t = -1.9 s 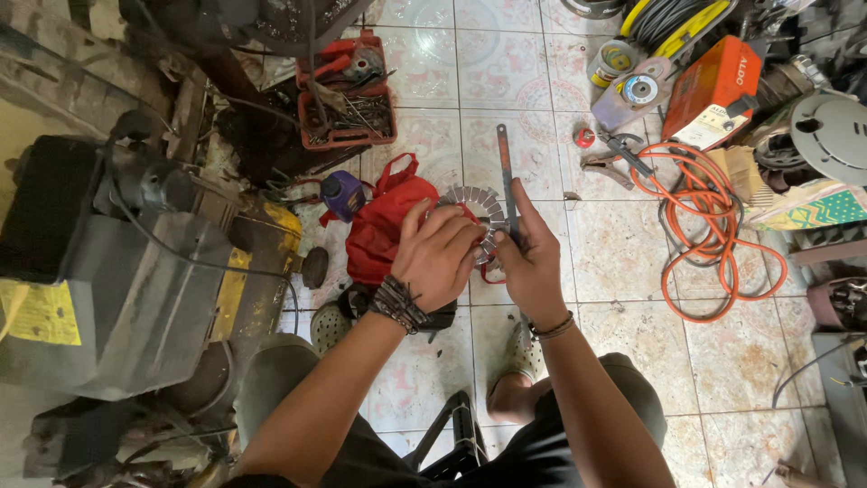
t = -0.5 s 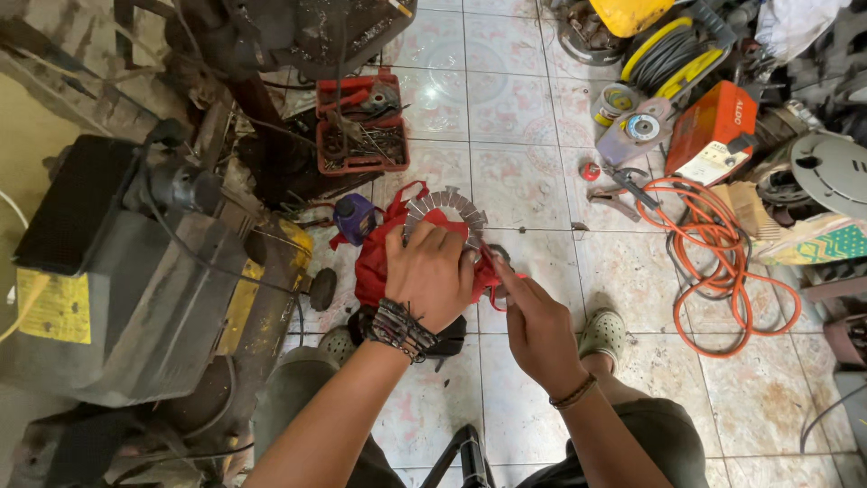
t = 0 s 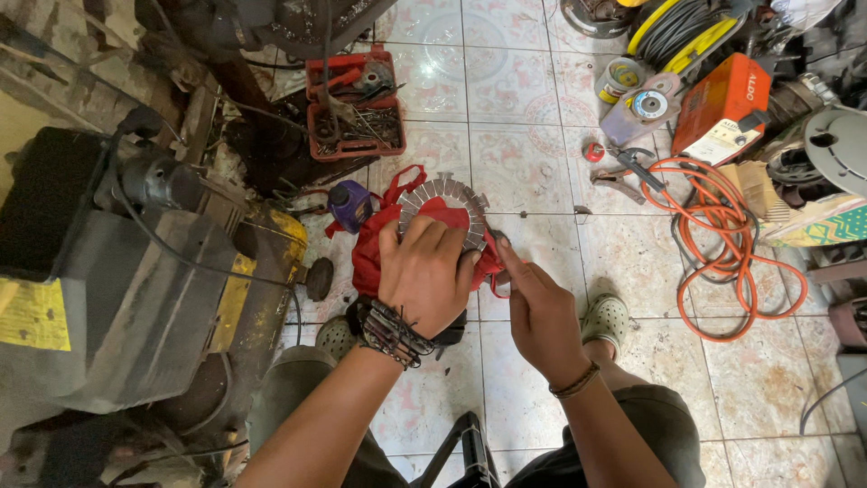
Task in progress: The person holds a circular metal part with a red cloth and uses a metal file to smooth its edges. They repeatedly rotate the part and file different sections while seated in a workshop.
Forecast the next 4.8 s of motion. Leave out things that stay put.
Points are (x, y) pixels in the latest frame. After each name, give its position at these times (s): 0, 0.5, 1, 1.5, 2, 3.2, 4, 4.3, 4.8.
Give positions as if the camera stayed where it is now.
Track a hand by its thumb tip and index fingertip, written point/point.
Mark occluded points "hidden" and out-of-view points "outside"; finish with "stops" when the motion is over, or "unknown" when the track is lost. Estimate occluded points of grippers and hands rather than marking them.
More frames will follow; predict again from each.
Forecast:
hacksaw blade used as file: (497, 244) (500, 256) (499, 254) (500, 260) stops
right hand: (520, 284)/(500, 239) (527, 290)/(497, 251) (527, 288)/(497, 248) (533, 297)/(503, 258) (528, 295)/(496, 257) (521, 292)/(490, 256) (521, 294)/(489, 258) (520, 292)/(489, 256) (527, 296)/(496, 260)

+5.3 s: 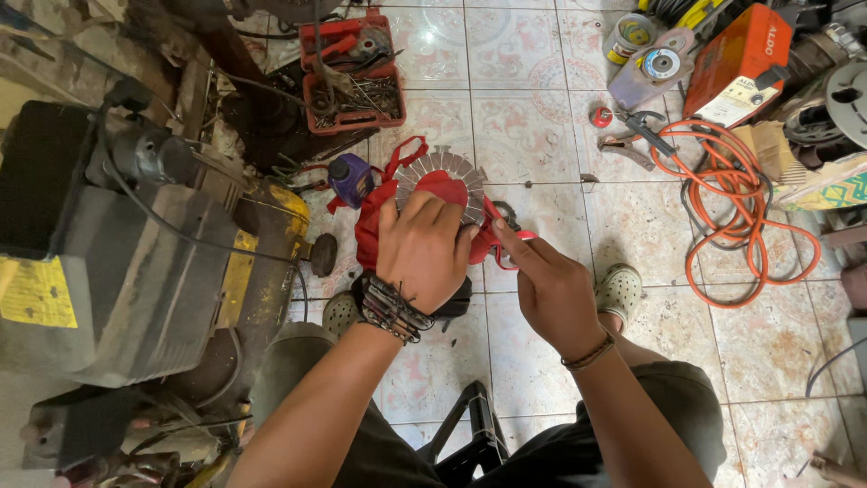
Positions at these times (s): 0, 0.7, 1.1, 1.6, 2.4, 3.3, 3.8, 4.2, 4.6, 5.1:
segmented metal clutch ring: (440, 191) (451, 201) (436, 191) (458, 205) (439, 185) (419, 181) (430, 183) (425, 187) (432, 192) (446, 200)
hacksaw blade used as file: (497, 225) (501, 228) (502, 230) (504, 230) (504, 227) (503, 232) (516, 237) (508, 236) (499, 230) (499, 226)
left hand: (474, 228)/(456, 227) (483, 236)/(466, 232) (473, 227)/(453, 224) (490, 242)/(473, 238) (473, 220)/(455, 218) (456, 214)/(440, 209) (465, 220)/(450, 210) (464, 225)/(447, 221) (470, 228)/(449, 229) (480, 239)/(462, 235)
right hand: (530, 261)/(497, 225) (534, 267)/(502, 231) (536, 265)/(501, 231) (535, 258)/(501, 223) (537, 261)/(502, 222) (539, 269)/(503, 237) (552, 268)/(514, 236) (546, 267)/(507, 235) (534, 264)/(498, 229) (534, 258)/(497, 225)

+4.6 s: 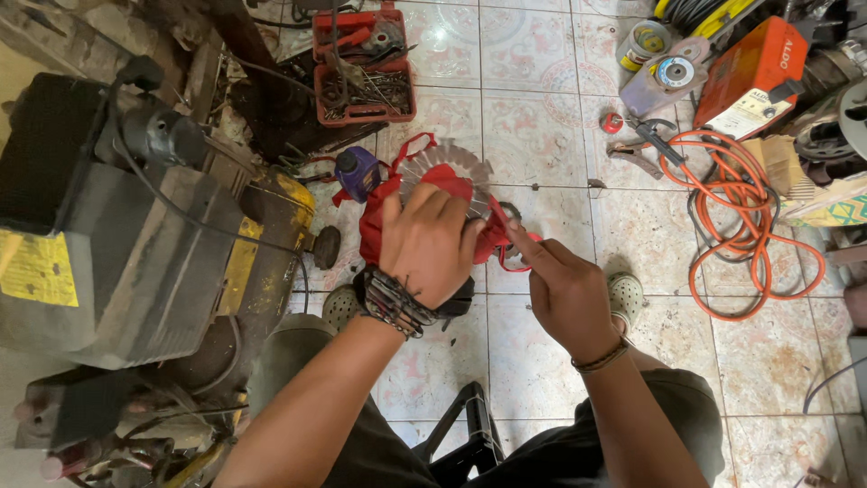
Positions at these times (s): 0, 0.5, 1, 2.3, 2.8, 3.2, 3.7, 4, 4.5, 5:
segmented metal clutch ring: (444, 186) (457, 195) (441, 179) (441, 184) (463, 200) (448, 189) (464, 199) (463, 197) (465, 200) (445, 190)
left hand: (481, 225)/(460, 224) (491, 236)/(472, 231) (477, 218)/(461, 213) (475, 222)/(458, 220) (496, 238)/(477, 236) (484, 227)/(466, 222) (496, 239)/(478, 236) (496, 238)/(479, 232) (498, 238)/(483, 234) (485, 226)/(466, 223)
right hand: (544, 263)/(510, 226) (545, 258)/(509, 222) (559, 264)/(523, 228) (560, 270)/(520, 239) (545, 261)/(511, 225) (555, 267)/(519, 230) (545, 256)/(508, 219) (548, 258)/(512, 222) (551, 257)/(514, 222) (555, 263)/(518, 230)

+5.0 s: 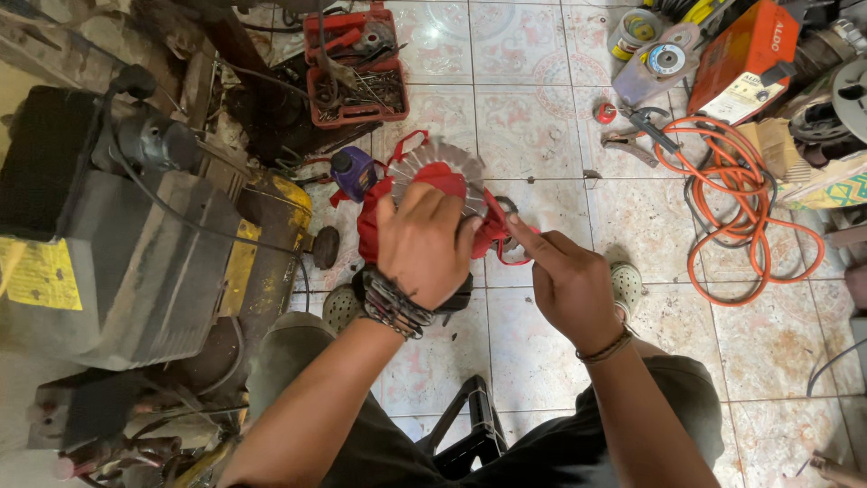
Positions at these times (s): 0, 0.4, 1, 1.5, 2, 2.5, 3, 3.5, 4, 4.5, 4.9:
segmented metal clutch ring: (436, 184) (453, 196) (459, 201) (460, 199) (439, 185) (396, 162) (429, 174) (428, 178) (461, 198) (432, 174) (497, 228)
hacksaw blade used as file: (511, 221) (507, 220) (508, 222) (505, 216) (511, 220) (536, 212) (511, 221) (510, 225) (499, 215) (547, 212) (549, 231)
left hand: (477, 218)/(459, 216) (488, 229)/(471, 231) (492, 235)/(474, 234) (495, 234)/(476, 234) (473, 217)/(456, 218) (438, 190)/(422, 190) (465, 211)/(448, 207) (465, 212)/(447, 211) (493, 234)/(476, 234) (465, 215)/(452, 205) (514, 270)/(499, 266)
right hand: (547, 253)/(509, 221) (542, 252)/(504, 221) (542, 257)/(506, 221) (538, 251)/(501, 215) (546, 253)/(509, 220) (567, 254)/(537, 215) (545, 257)/(510, 223) (544, 260)/(508, 224) (532, 250)/(498, 214) (557, 249)/(545, 204) (543, 223)/(557, 174)

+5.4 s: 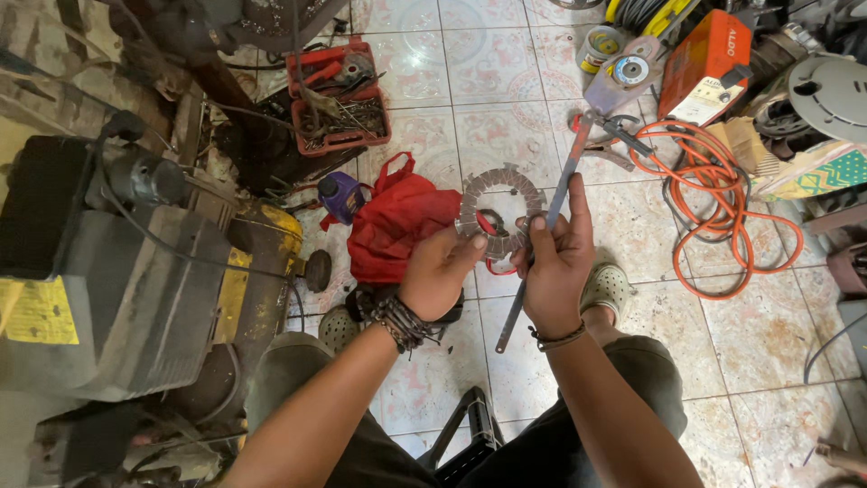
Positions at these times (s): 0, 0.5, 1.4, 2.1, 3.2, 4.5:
segmented metal clutch ring: (501, 213) (448, 185) (401, 165) (426, 175) (375, 186) (312, 197)
hacksaw blade used as file: (546, 230) (505, 224) (472, 229) (472, 235) (412, 234) (399, 252)
left hand: (488, 234)/(490, 250) (435, 219)/(434, 252) (403, 198)/(416, 221) (420, 204)/(429, 232) (373, 223)/(384, 251) (317, 223)/(317, 279)
right hand: (538, 225)/(576, 182) (507, 250)/(503, 208) (502, 268)/(469, 230) (505, 268)/(470, 236) (453, 264)/(411, 234) (444, 278)/(397, 254)

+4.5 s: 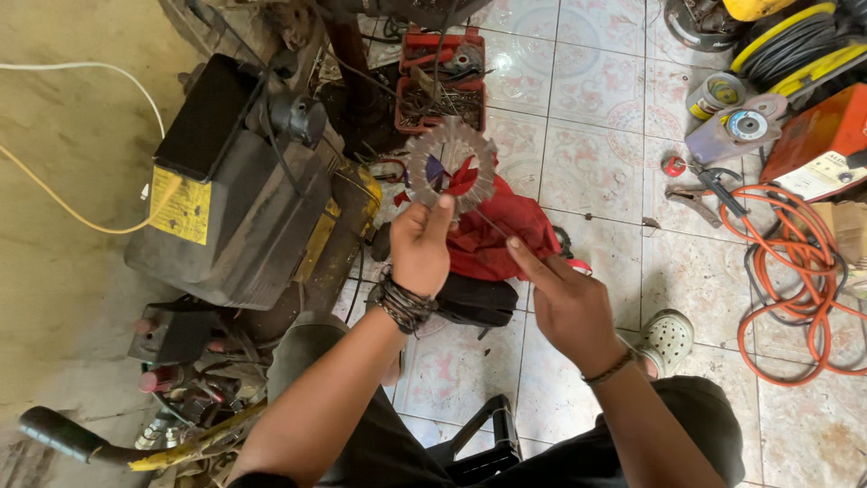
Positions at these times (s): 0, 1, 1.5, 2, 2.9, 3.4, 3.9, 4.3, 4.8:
segmented metal clutch ring: (451, 168) (557, 225) (531, 196) (519, 192) (482, 167) (510, 179) (533, 204) (518, 194) (518, 195)
hacksaw blade used as file: (511, 241) (634, 232) (601, 245) (588, 245) (608, 245) (591, 251) stops
left hand: (447, 194)/(432, 246) (575, 251)/(579, 253) (552, 219)/(555, 221) (539, 211)/(541, 218) (485, 204)/(487, 213) (528, 201)/(530, 205) (553, 224)/(554, 234) (536, 222)/(534, 235) (538, 215)/(537, 232)
right hand: (546, 278)/(511, 243) (629, 259)/(640, 216) (617, 286)/(600, 243) (612, 290)/(591, 247) (628, 287)/(608, 243) (614, 292)/(593, 254) stops

